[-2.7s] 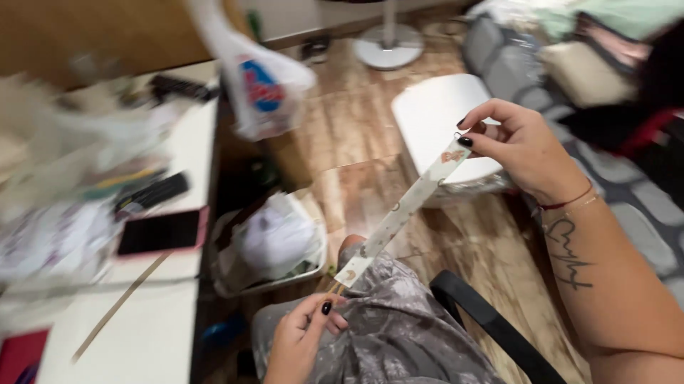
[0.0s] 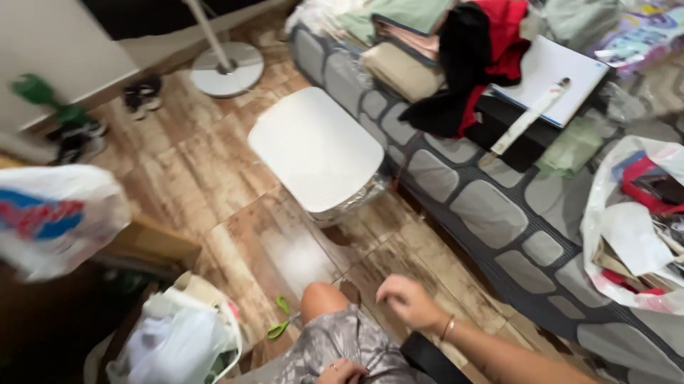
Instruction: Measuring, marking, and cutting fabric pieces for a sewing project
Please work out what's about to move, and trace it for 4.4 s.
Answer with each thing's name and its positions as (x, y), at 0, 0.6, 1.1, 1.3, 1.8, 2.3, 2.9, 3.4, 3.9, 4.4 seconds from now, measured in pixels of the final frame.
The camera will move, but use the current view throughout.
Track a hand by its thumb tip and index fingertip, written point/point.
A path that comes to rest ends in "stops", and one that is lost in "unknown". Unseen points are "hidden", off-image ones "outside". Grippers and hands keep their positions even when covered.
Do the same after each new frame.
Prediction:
left hand: (357, 372)/(366, 373) outside outside outside outside outside outside unknown
right hand: (391, 297)/(380, 303) outside outside outside outside outside outside outside outside outside

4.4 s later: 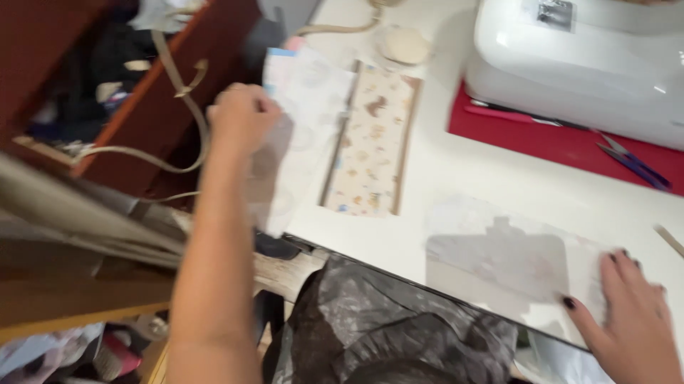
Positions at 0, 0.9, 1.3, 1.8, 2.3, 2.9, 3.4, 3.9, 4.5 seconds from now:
grey rainbow-print fabric strip with beige edge: (299, 128) (281, 135) (509, 163) (452, 240) (462, 242) (463, 239) (463, 240) (454, 240) (465, 235)
thin white cable: (232, 151) (232, 151) (232, 151) (232, 151) (232, 151) (232, 151) (317, 155) (309, 147) (324, 142)
left hand: (268, 109)/(271, 112) (261, 90)/(253, 62) (505, 226)/(502, 206) (420, 259)/(422, 244) (367, 224)/(406, 198) (380, 183)/(385, 180) (386, 181)/(384, 182) (283, 134)/(298, 117) (374, 226)/(391, 204)
right hand: (570, 300)/(603, 257) (582, 301)/(612, 261) (627, 309)/(586, 274) (559, 290)/(553, 253) (574, 280)/(582, 238) stops

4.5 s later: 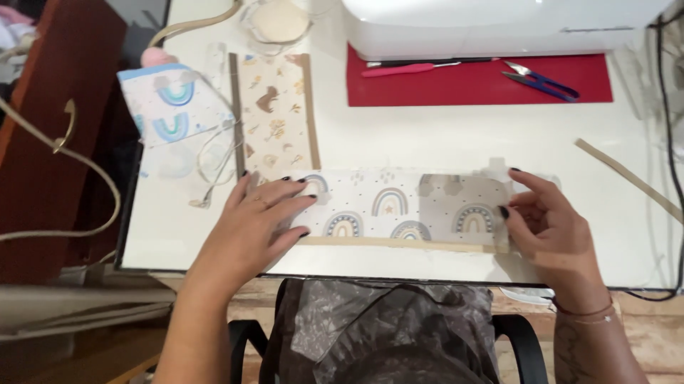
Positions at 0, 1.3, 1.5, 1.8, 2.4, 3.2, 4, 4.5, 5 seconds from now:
pale frayed fabric piece with faint print: hidden hidden hidden hidden (426, 208) (280, 180) stops
grey rainbow-print fabric strip with beige edge: (395, 210) (397, 206) (408, 205) (447, 207) (589, 195) (563, 174) (484, 208) (429, 193) (415, 156)
left hand: (303, 230)/(313, 202) (313, 200)/(317, 167) (309, 186)/(317, 180) (340, 179)/(349, 183) (399, 189)/(392, 185) (483, 195)/(492, 92) (483, 164)/(534, 88) (332, 183)/(336, 174) (329, 164)/(337, 127)
right hand: (510, 214)/(510, 175) (507, 204)/(506, 164) (526, 197)/(514, 181) (576, 209)/(559, 190) outside (648, 119)/(624, 90) (531, 169)/(561, 142) (619, 141)/(604, 129) (548, 99)/(553, 96)

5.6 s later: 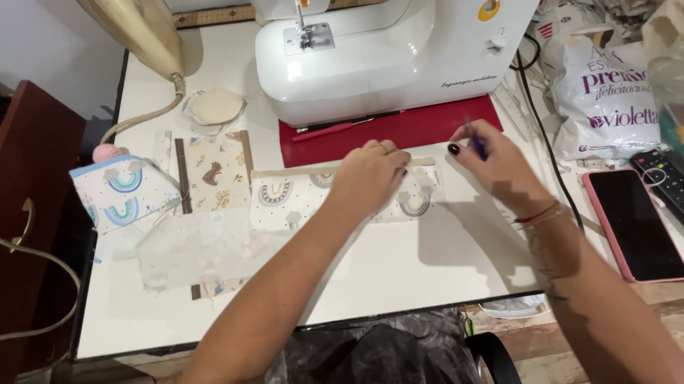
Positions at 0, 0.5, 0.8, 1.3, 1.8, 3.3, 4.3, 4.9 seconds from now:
pale frayed fabric piece with faint print: (208, 247) (208, 247) (208, 247) (208, 247) (208, 247) hidden (173, 251) (173, 251)
grey rainbow-print fabric strip with beige edge: (326, 195) (337, 195) (336, 196) (366, 204) (391, 246) (381, 240) stops
blue thread snips: (477, 145) (447, 160) (443, 158) (461, 148) (541, 235) (427, 124) stops
clear plastic ruler: (515, 112) (515, 112) (515, 112) (515, 112) (515, 112) (515, 112) (511, 98) (453, 165)
left hand: (402, 173)/(405, 162) (406, 169)/(409, 168) (413, 160)/(408, 159) (396, 176)/(387, 165) (334, 275)/(350, 267) unknown
right hand: (452, 158)/(452, 144) (433, 168)/(432, 153) (432, 164)/(429, 156) (445, 152)/(438, 150) (524, 244)/(502, 239) (484, 194)/(472, 169) (538, 122)/(534, 116) unknown

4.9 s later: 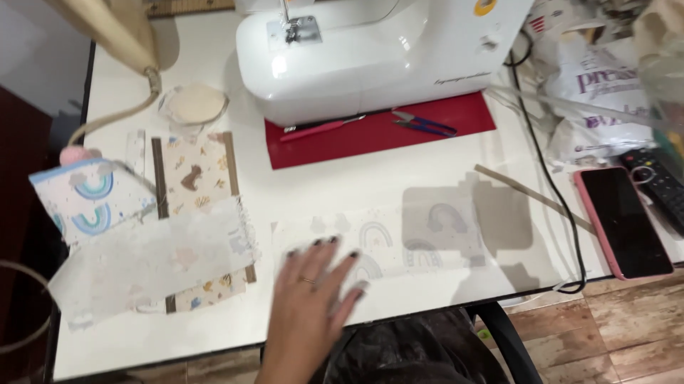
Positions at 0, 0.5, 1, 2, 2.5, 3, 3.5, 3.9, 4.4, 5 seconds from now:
clear plastic ruler: (448, 163) (393, 228) (368, 236) (380, 227) (375, 226) (373, 225) (376, 225) (372, 224) (370, 224) (352, 227)
black pencil: (340, 119) (340, 119) (340, 119) (340, 119) (340, 119) (340, 119) (340, 119) (333, 123) (350, 126) (371, 192)
left hand: (363, 289)/(359, 252) (389, 321)/(384, 289) (358, 284)/(372, 250) (376, 270)/(369, 237) stops

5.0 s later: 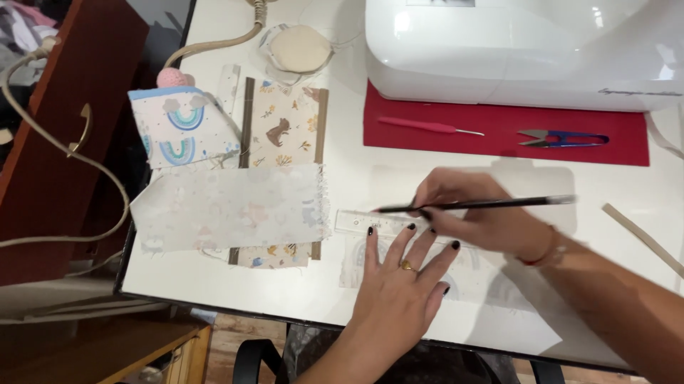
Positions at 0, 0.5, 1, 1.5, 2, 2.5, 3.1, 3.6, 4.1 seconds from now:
clear plastic ruler: (433, 230) (425, 229) (449, 234) (454, 237) (451, 237) (452, 238) (443, 266) (450, 266) (444, 284)
black pencil: (476, 205) (441, 207) (471, 207) (587, 218) outside outside (575, 303) (571, 298) (577, 301)
left hand: (444, 284)/(453, 248) (445, 285)/(454, 247) (444, 285)/(452, 249) (440, 284)/(450, 249) (440, 284)/(452, 248) (442, 282)/(453, 253) (453, 335)/(454, 309) (466, 333)/(460, 278) (464, 357)/(456, 295)
right hand: (427, 207)/(420, 208) (405, 211)/(397, 214) (424, 214)/(417, 216) (527, 230)/(515, 234) (629, 253)/(605, 250) outside/(640, 244) (543, 297)/(559, 296) (541, 310)/(557, 295) (542, 315)/(565, 300)

